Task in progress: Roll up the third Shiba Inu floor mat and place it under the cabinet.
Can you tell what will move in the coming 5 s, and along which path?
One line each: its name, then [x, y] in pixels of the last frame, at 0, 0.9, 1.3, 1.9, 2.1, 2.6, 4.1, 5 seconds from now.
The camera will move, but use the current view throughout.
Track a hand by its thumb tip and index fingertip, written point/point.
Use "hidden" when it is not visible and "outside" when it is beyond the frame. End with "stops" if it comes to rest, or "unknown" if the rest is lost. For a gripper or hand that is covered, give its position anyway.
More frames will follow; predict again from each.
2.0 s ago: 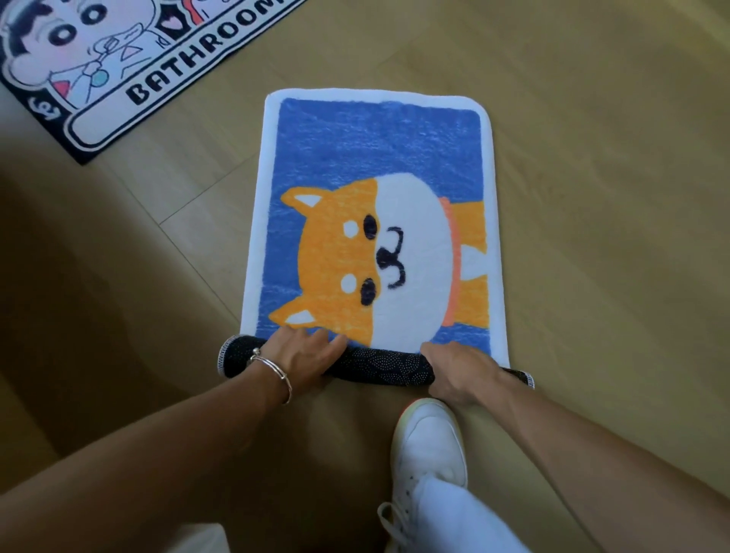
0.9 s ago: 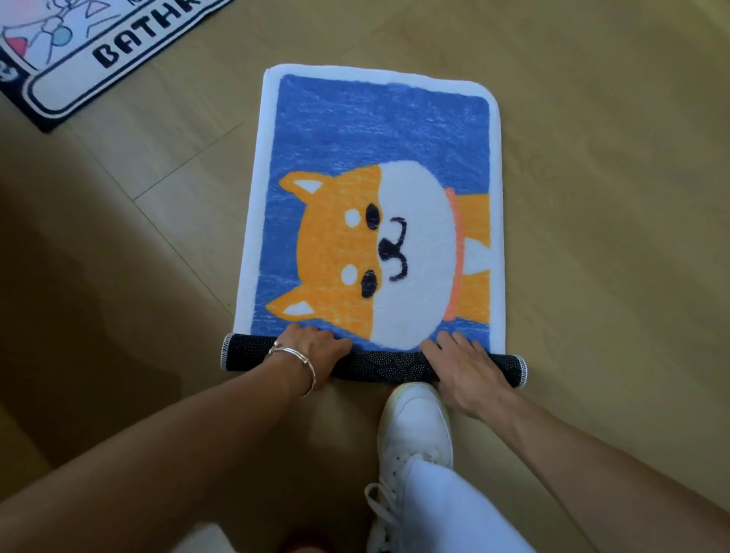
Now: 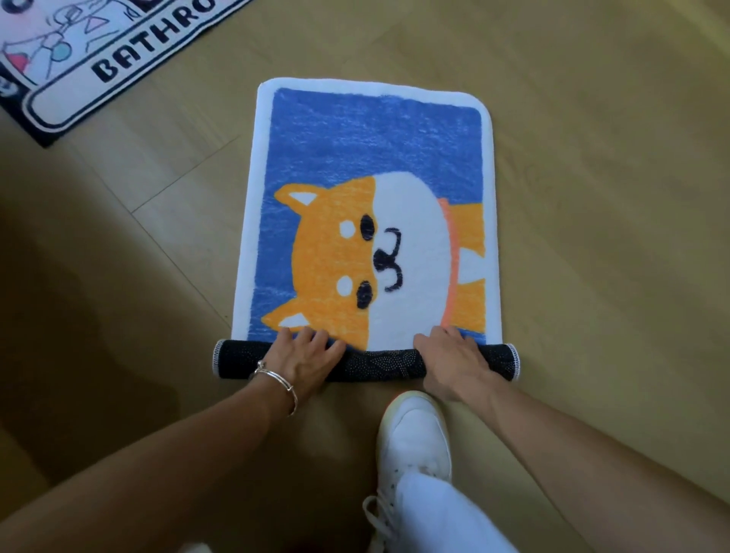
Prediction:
blue Shiba Inu floor mat: [370, 236] [373, 229] [373, 225] [367, 237] [370, 240] [370, 243] [365, 263] [364, 279]
left hand: [319, 358]/[338, 333] [306, 351]/[336, 314] [316, 339]/[342, 302] [321, 350]/[335, 318] [329, 349]/[352, 308] [322, 343]/[346, 311] [350, 365]/[360, 317] [352, 374]/[369, 312]
right hand: [432, 362]/[420, 349] [423, 359]/[401, 327] [426, 335]/[401, 309] [430, 347]/[401, 320] [429, 349]/[407, 328] [419, 357]/[402, 330] [404, 361]/[383, 321] [400, 367]/[383, 326]

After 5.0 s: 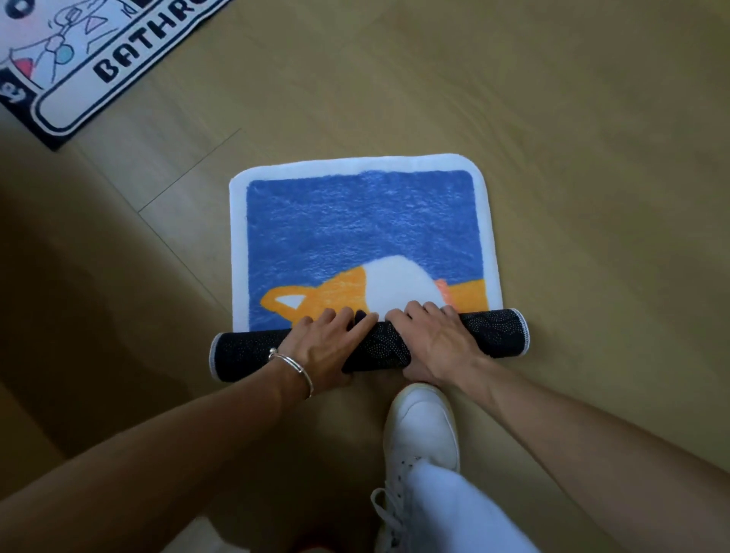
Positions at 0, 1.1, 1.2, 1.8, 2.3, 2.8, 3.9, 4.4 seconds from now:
blue Shiba Inu floor mat: [367, 271] [363, 279] [365, 280] [366, 297] [365, 309] [368, 334] [395, 190] hidden
left hand: [357, 367]/[373, 304] [361, 348]/[361, 306] [361, 346]/[368, 286] [356, 339]/[355, 289] [357, 348]/[362, 295] [355, 359]/[361, 316] [362, 228]/[366, 140] unknown
right hand: [406, 359]/[388, 318] [396, 341]/[377, 296] [396, 339]/[382, 299] [393, 346]/[380, 287] [395, 351]/[373, 289] [381, 366]/[384, 312] [412, 229]/[427, 152] unknown

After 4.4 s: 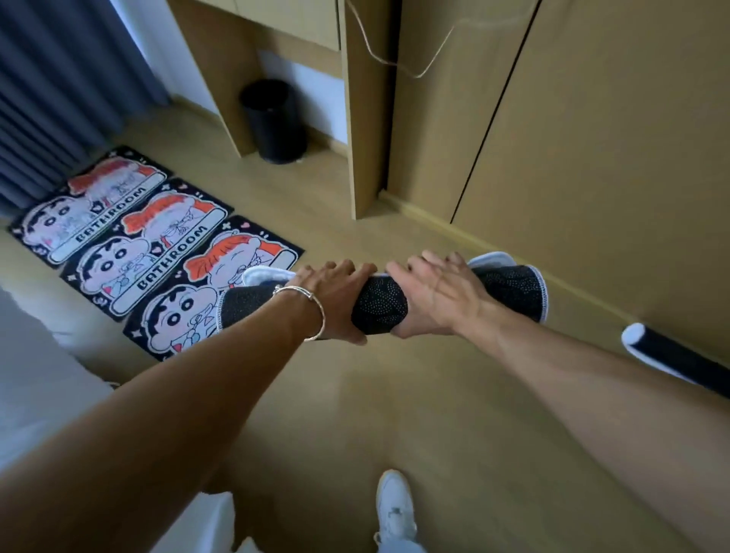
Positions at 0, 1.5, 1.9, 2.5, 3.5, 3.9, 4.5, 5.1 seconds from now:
blue Shiba Inu floor mat: [381, 302] hidden hidden hidden [649, 260] [580, 304] [564, 295] [585, 291]

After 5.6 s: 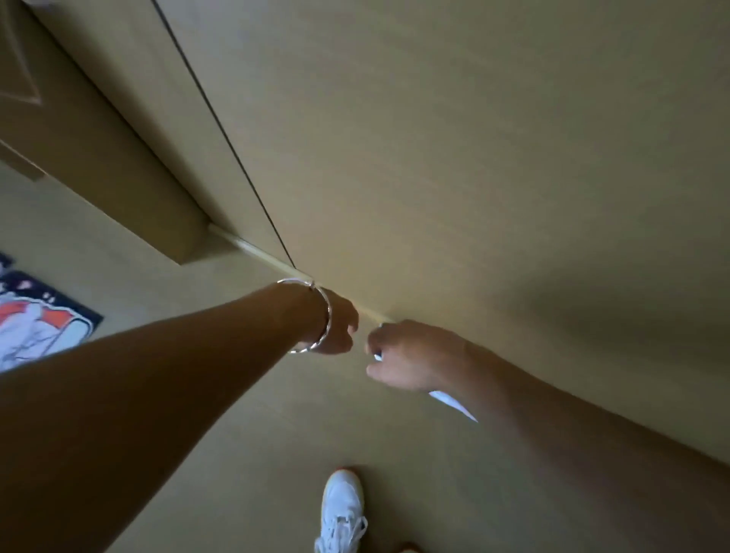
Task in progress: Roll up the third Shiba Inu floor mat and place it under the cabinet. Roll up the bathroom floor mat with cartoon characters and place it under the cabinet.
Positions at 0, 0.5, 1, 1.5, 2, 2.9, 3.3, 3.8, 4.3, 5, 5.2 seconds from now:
black cartoon BATHROOM mat: [34, 325] [34, 325] [34, 325] [34, 325] [34, 325] [34, 325] [34, 325] [34, 325] [34, 325] outside outside

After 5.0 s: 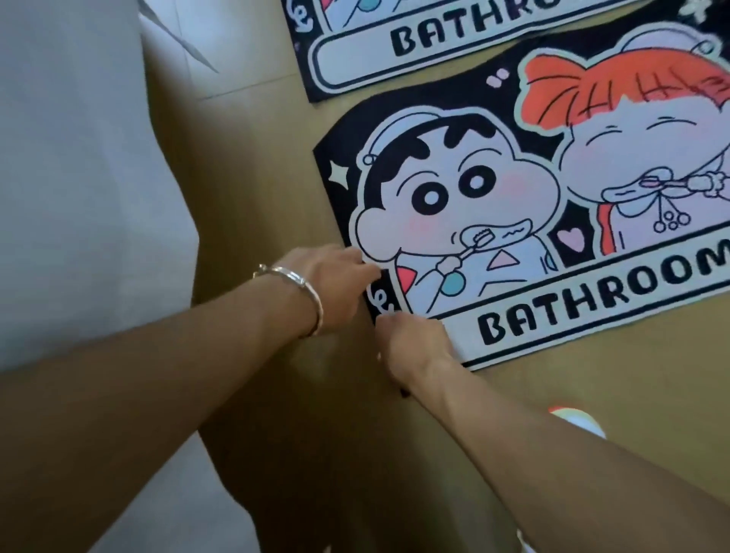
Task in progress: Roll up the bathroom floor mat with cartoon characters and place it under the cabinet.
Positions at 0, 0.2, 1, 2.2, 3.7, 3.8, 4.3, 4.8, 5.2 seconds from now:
black cartoon BATHROOM mat: [553, 200] [577, 199] [635, 220] [665, 239] [640, 271] [637, 266] [638, 266] [647, 270] [650, 272]
left hand: [364, 285]/[388, 256] [377, 329]/[424, 277] [549, 348]/[536, 347] [612, 395]/[602, 378] [602, 408]/[600, 404] [594, 402]/[587, 397] [582, 393]/[579, 390] [603, 404]/[605, 377] [592, 389]/[610, 377]
right hand: [389, 339]/[384, 331] [448, 357]/[440, 352] [709, 352]/[712, 367] [663, 426]/[646, 403] [671, 467]/[654, 451] [678, 458]/[659, 435] [674, 466]/[674, 452] [665, 464]/[648, 448] [679, 464]/[664, 451]

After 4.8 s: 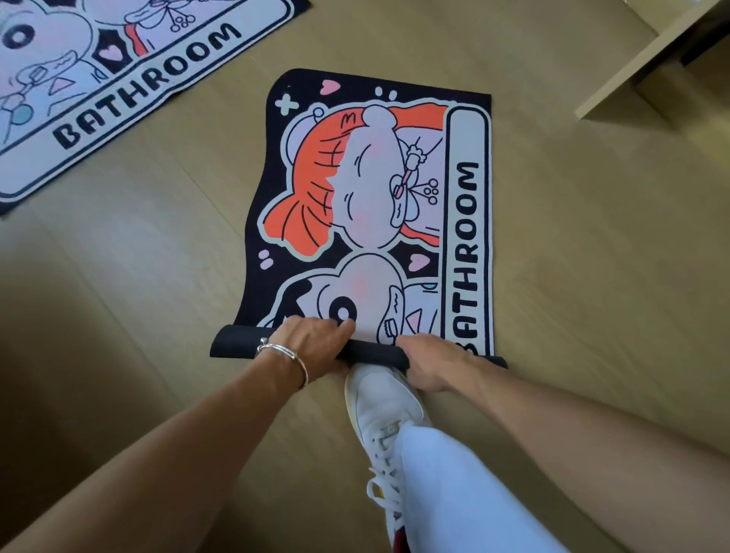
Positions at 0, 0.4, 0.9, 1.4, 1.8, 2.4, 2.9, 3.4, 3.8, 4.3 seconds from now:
black cartoon BATHROOM mat: [371, 226] [374, 226] [375, 230] [377, 228] [372, 240] [307, 236] [313, 231] stops
left hand: [345, 345]/[343, 323] [334, 338]/[348, 321] [327, 340]/[353, 315] [328, 340]/[343, 327] [324, 347]/[336, 327] [307, 352]/[316, 332] [297, 345]/[311, 332] [302, 345]/[320, 322] [279, 351]/[293, 329] [287, 355]/[306, 316]
right hand: [408, 365]/[400, 359] [418, 359]/[411, 355] [411, 358]/[407, 350] [399, 360]/[397, 340] [406, 349]/[396, 331] [371, 335]/[357, 320] [373, 340]/[359, 325] [375, 336]/[362, 316] [375, 337]/[355, 320] [376, 334]/[349, 311]

